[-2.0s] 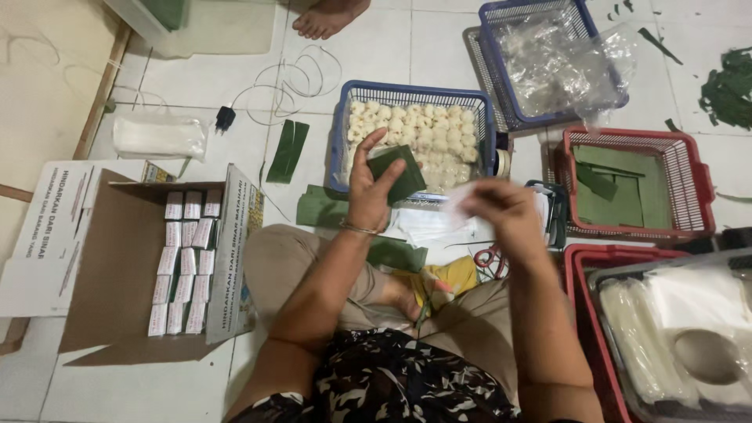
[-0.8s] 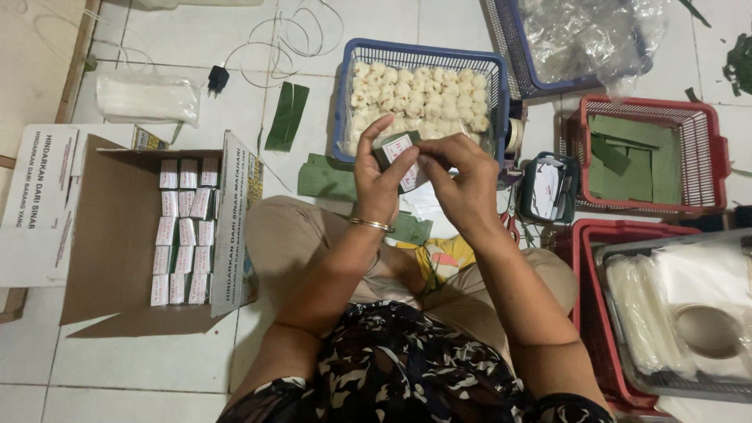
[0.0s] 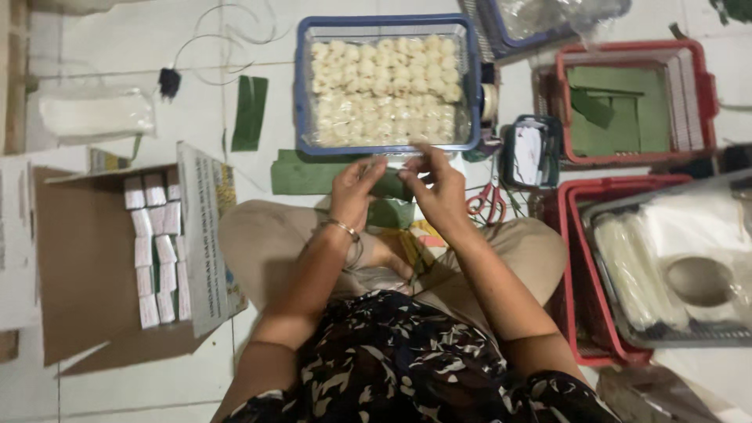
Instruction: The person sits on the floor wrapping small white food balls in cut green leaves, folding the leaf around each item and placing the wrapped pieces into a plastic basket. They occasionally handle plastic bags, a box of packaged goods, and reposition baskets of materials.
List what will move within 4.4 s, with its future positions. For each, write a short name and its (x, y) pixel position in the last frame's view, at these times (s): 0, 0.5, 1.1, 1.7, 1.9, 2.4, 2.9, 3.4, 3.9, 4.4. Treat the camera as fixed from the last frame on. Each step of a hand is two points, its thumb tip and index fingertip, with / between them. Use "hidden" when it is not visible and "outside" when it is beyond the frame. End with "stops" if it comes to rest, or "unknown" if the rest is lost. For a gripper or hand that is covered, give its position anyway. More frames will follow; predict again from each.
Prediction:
green leaf-wrapped packet: (391, 183) (411, 189) (423, 169) (427, 159) (431, 163) (398, 192) (162, 175) hidden hidden hidden
white printed paper label: (396, 162) hidden hidden (424, 149) (429, 156) (399, 186) (157, 172) hidden hidden hidden
cut green leaf wrapper: (390, 214) (390, 214) (390, 214) (390, 214) (390, 214) (390, 214) (390, 214) (390, 214) (390, 214) (360, 212)
left hand: (380, 169)/(381, 162) (399, 173)/(397, 174) (410, 167)/(405, 160) (417, 177)/(421, 171) (419, 184)/(419, 176) (390, 208)/(382, 182) (180, 186)/(146, 180) (171, 218)/(143, 224) (159, 150)/(137, 151) (395, 221)/(394, 202)
right hand: (405, 175)/(415, 146) (493, 131)/(491, 133) (494, 145)/(493, 146) (465, 163)/(467, 149) (433, 171)/(451, 148) (415, 196)/(408, 169) (338, 184)/(344, 130) (339, 181)/(338, 154) (446, 164)/(450, 152) (436, 193)/(435, 187)

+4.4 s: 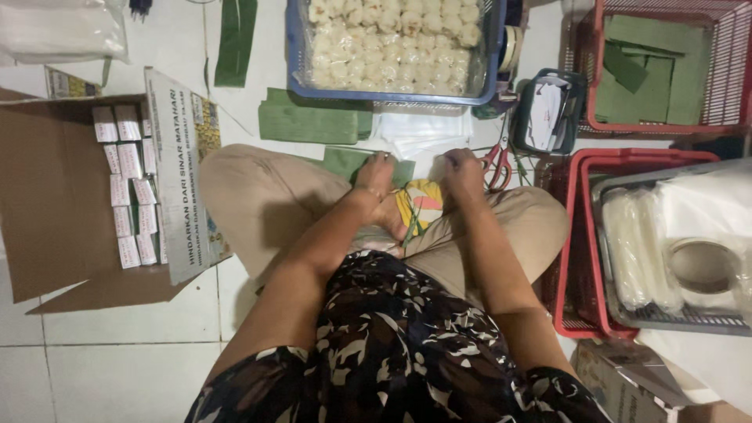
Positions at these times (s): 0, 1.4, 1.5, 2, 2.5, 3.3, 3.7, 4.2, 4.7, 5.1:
cut green leaf wrapper: (358, 165) (334, 128) (324, 124) (303, 121) stops
translucent plastic wrapping sheet: hidden hidden hidden (396, 162) (390, 166) (384, 184) (409, 173) outside (452, 11) (440, 62)
left hand: (395, 177)/(395, 157) (332, 131)/(341, 115) (321, 128)/(322, 98) (376, 165)/(369, 155) (382, 150)/(376, 142) (351, 150)/(375, 157) (372, 138)/(383, 135) (466, 5)/outside (475, 18)/(477, 21) (464, 52)/(461, 52)
right hand: (442, 149)/(442, 143) (424, 151)/(431, 142) (425, 151)/(432, 142) (424, 153)/(429, 144) (424, 156)/(432, 144) (392, 171)/(387, 168) (417, 149)/(414, 156) (410, 134)/(402, 135) stops

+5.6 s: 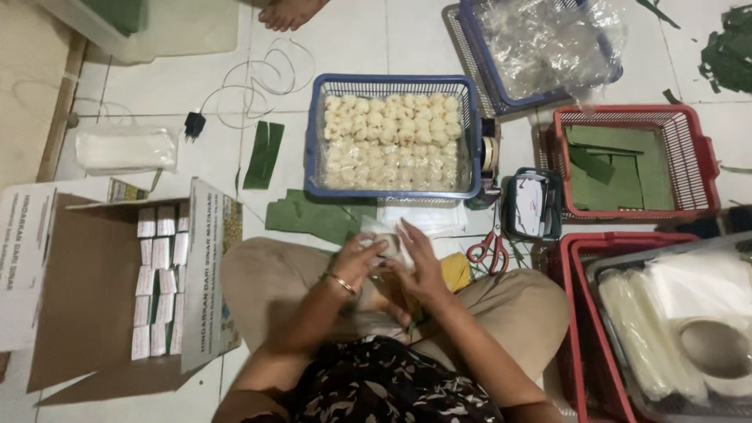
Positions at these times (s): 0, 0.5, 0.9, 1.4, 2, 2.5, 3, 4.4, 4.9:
cut green leaf wrapper: (323, 217) (323, 217) (323, 217) (323, 217) (323, 217) (324, 222) (324, 223) (391, 246) (398, 243)
translucent plastic wrapping sheet: (383, 239) (387, 237) (361, 223) (378, 219) (389, 237) (396, 244) (424, 246) hidden hidden
small white food ball: (383, 244) (391, 239) (355, 241) (366, 237) (388, 242) (398, 247) (425, 249) hidden (390, 250)
left hand: (380, 242)/(378, 234) (356, 246)/(367, 222) (342, 236)/(356, 209) (382, 247)/(360, 208) (399, 241)/(394, 230) (321, 213)/(280, 194) (305, 203)/(297, 208) (397, 258)/(392, 216) (393, 263)/(391, 221)
right hand: (393, 264)/(400, 232) (389, 256)/(406, 233) (348, 292)/(357, 255) (377, 271)/(392, 235) (394, 265)/(398, 236) (399, 250)/(396, 236) (433, 240)/(429, 235) (398, 253)/(395, 244) (397, 269)/(404, 240)

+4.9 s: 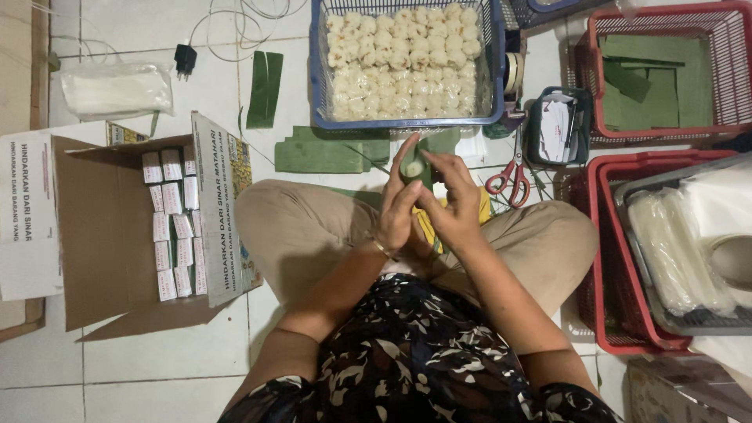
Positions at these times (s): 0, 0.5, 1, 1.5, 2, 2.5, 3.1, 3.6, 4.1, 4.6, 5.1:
cut green leaf wrapper: (421, 162) (412, 159) (444, 127) (458, 114) (456, 143) (400, 161) (412, 168) (418, 166) (444, 158) (456, 166) (463, 166)
small clear plastic bag: hidden (425, 137) (425, 137) (428, 130) (376, 143) (399, 167) (409, 172) (411, 172) (433, 167) (443, 174) (450, 173)
left hand: (417, 182)/(413, 138) (412, 181)/(393, 150) (411, 137)/(401, 129) (418, 134)/(405, 128) (359, 135)/(352, 139) (388, 162)/(381, 156) (411, 181)/(398, 152) (402, 180)/(395, 160) (419, 179)/(414, 155) (424, 185)/(422, 158) (428, 185)/(425, 160)
right hand: (420, 190)/(427, 158) (414, 189)/(425, 163) (435, 151)/(452, 127) (438, 143)/(454, 117) (442, 149)/(455, 134) (412, 168)/(421, 158) (418, 177)/(418, 176) (543, 134)/(556, 134) (542, 133)/(550, 131) (548, 126)/(549, 123) (541, 125)/(552, 125)

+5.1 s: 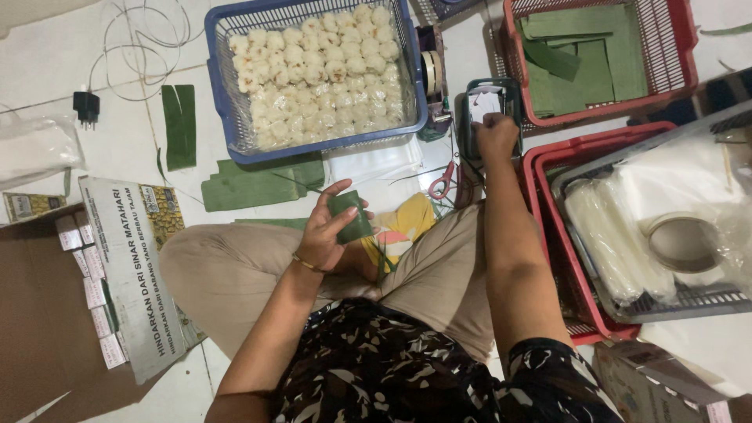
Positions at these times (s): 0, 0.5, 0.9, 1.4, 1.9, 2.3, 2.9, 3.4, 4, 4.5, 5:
cut green leaf wrapper: (349, 216) (348, 216) (348, 216) (347, 218) (332, 211) (312, 231) (282, 233) (325, 221) (351, 208) (345, 201) (333, 206)
small clear plastic bag: (349, 216) (348, 216) (348, 216) (347, 218) (334, 215) (312, 231) (282, 233) (325, 221) (351, 208) (345, 201) (333, 206)
white printed paper label: hidden hidden hidden (481, 106) (470, 131) (338, 223) (290, 230) hidden hidden hidden (329, 198)
left hand: (352, 212)/(348, 184) (351, 212)/(346, 185) (352, 213)/(348, 186) (350, 215)/(346, 187) (338, 208)/(323, 179) (316, 228)/(304, 194) (302, 215)/(283, 197) (318, 211)/(320, 196) (328, 200)/(332, 196) (341, 226)/(333, 211) (335, 236)/(333, 226)
right hand: (472, 120)/(484, 119) (472, 121)/(480, 118) (475, 119)/(478, 116) (473, 113)/(476, 113) (485, 137)/(488, 121) (345, 213)/(344, 202) (303, 232)/(292, 211) (344, 223)/(325, 203) (444, 109)/(443, 109) (448, 120)/(450, 127) (350, 213)/(352, 191)

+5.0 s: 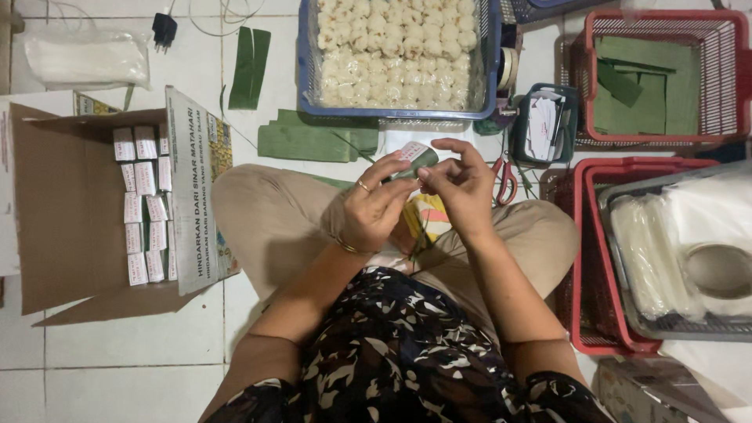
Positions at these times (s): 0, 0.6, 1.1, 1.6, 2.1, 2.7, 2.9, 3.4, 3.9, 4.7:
cut green leaf wrapper: (412, 161) (358, 180) hidden hidden hidden hidden hidden hidden hidden hidden
small clear plastic bag: (412, 161) (358, 180) hidden hidden hidden hidden hidden hidden hidden hidden
white printed paper label: (410, 153) (357, 172) hidden hidden hidden hidden hidden hidden hidden hidden
translucent plastic wrapping sheet: hidden hidden hidden hidden (426, 181) (387, 181) (380, 175) (342, 160) outside (323, 9)
left hand: (409, 189)/(412, 178) (355, 204)/(341, 172) (132, 155)/(102, 150) (159, 162)/(132, 162) (360, 156)/(355, 154) (373, 171)/(370, 173) (362, 162)/(361, 160) (348, 134)/(346, 131) outside (342, 51)/(333, 38)
right hand: (424, 173)/(431, 152) (368, 192)/(361, 153) (333, 150)/(333, 115) (431, 150)/(435, 133) (457, 161)/(459, 155) (392, 195)/(394, 189) (399, 185)/(401, 183) (406, 171)/(406, 170) (399, 166)/(401, 166) (399, 169)/(398, 170)

